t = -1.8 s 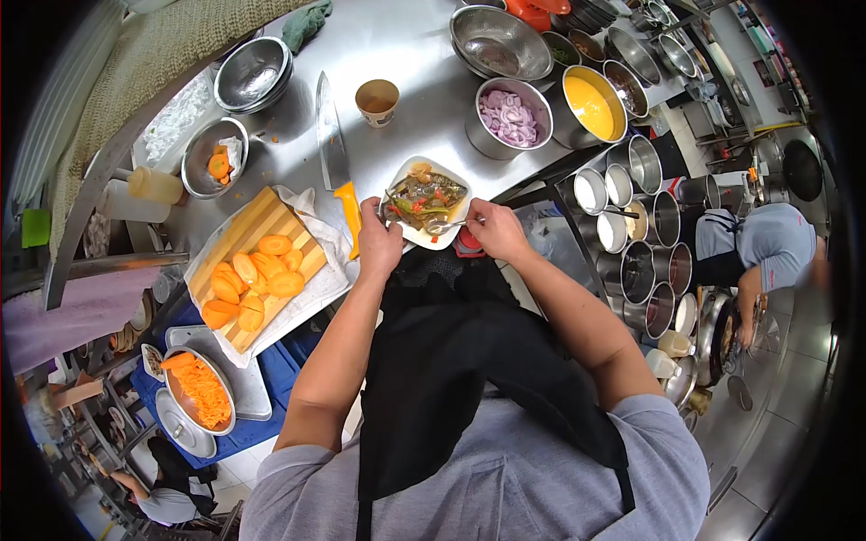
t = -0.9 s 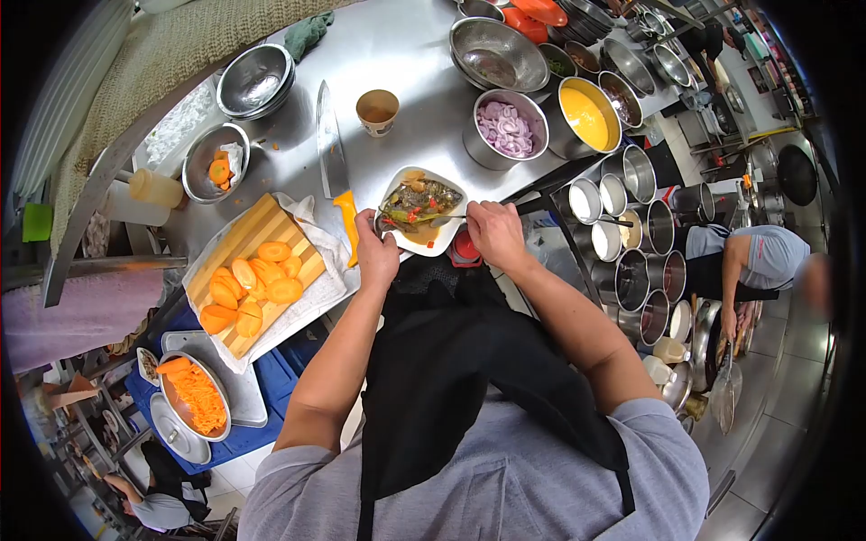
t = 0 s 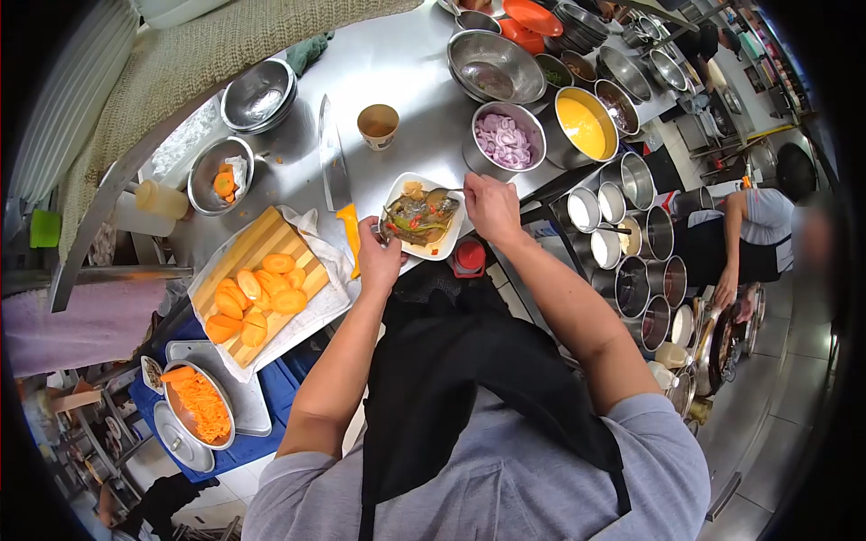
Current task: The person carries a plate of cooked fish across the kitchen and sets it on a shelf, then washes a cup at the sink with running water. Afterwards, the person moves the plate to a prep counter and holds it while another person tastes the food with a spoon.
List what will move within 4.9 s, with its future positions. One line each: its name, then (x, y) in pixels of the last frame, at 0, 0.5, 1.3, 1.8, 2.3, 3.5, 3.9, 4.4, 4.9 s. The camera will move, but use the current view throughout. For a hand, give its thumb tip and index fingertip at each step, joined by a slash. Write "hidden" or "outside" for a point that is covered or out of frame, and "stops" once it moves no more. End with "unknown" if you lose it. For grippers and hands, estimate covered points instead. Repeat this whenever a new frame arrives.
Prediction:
metal spoon: (448, 192) (447, 228) (433, 208) (442, 226) (442, 237) (444, 223) (445, 234) (459, 185) (440, 225)
right hand: (471, 191)/(473, 191) (470, 232)/(474, 231) (453, 206)/(454, 203) (467, 222)/(468, 220) (464, 232)/(465, 230) (467, 226)/(468, 223) (467, 228)/(467, 227) (482, 189)/(481, 185) (462, 229)/(463, 226)

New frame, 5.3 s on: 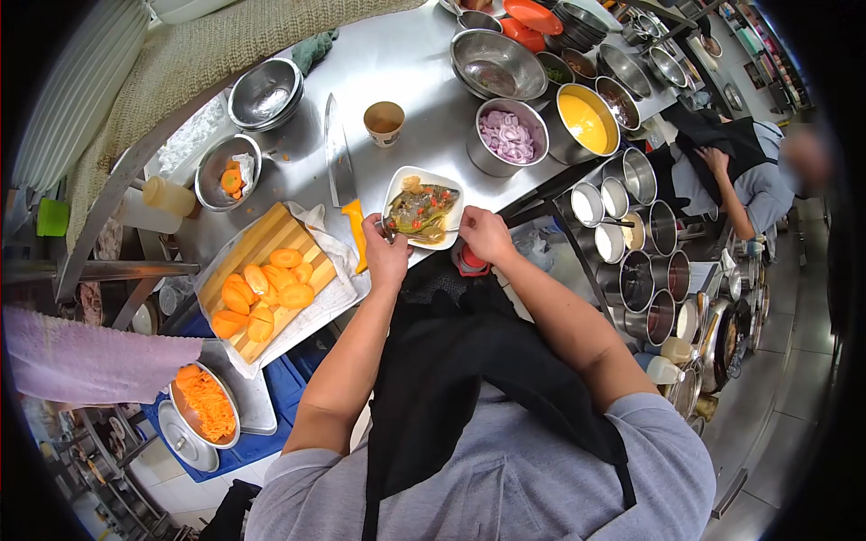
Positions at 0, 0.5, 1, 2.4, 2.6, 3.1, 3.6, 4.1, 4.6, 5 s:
metal spoon: (444, 231) (466, 183) (448, 221) (448, 196) (450, 218) (444, 228) (443, 198) (446, 227) (431, 206) (425, 199)
right hand: (465, 227)/(466, 224) (487, 185)/(489, 183) (470, 222)/(471, 218) (470, 216)/(471, 212) (470, 218)/(474, 216) (466, 221)/(467, 220) (466, 212)/(468, 208) (467, 226)/(470, 223) (447, 205)/(449, 203) (445, 198)/(444, 193)

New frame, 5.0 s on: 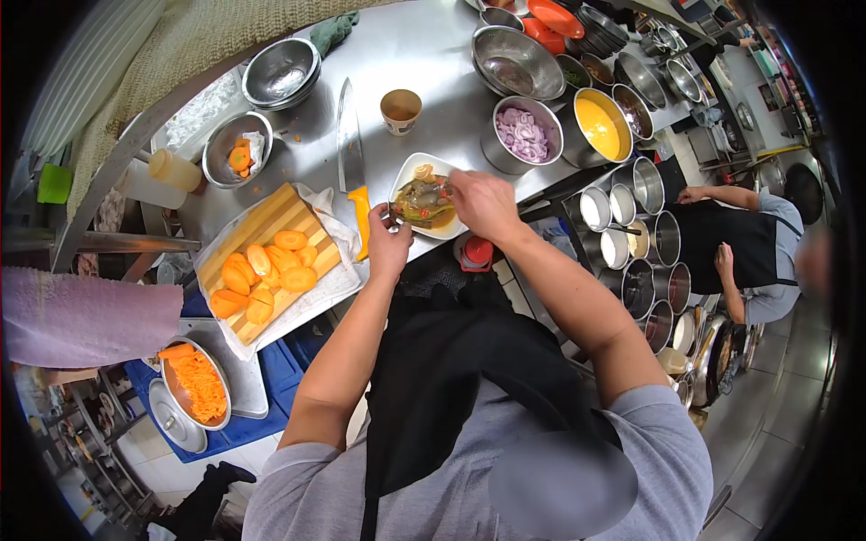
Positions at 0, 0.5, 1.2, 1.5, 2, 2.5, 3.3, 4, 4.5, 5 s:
metal spoon: (438, 189) (459, 208) (452, 206) (455, 182) (462, 212) (462, 201) (461, 215) (465, 206) (463, 213) (460, 222)
right hand: (459, 191)/(458, 185) (480, 211)/(482, 209) (472, 202)/(473, 202) (474, 183)/(478, 182) (483, 213)/(485, 212) (483, 200)/(483, 200) (481, 217)/(484, 216) (486, 207)/(486, 206) (484, 215)/(486, 213) (482, 220)/(483, 221)

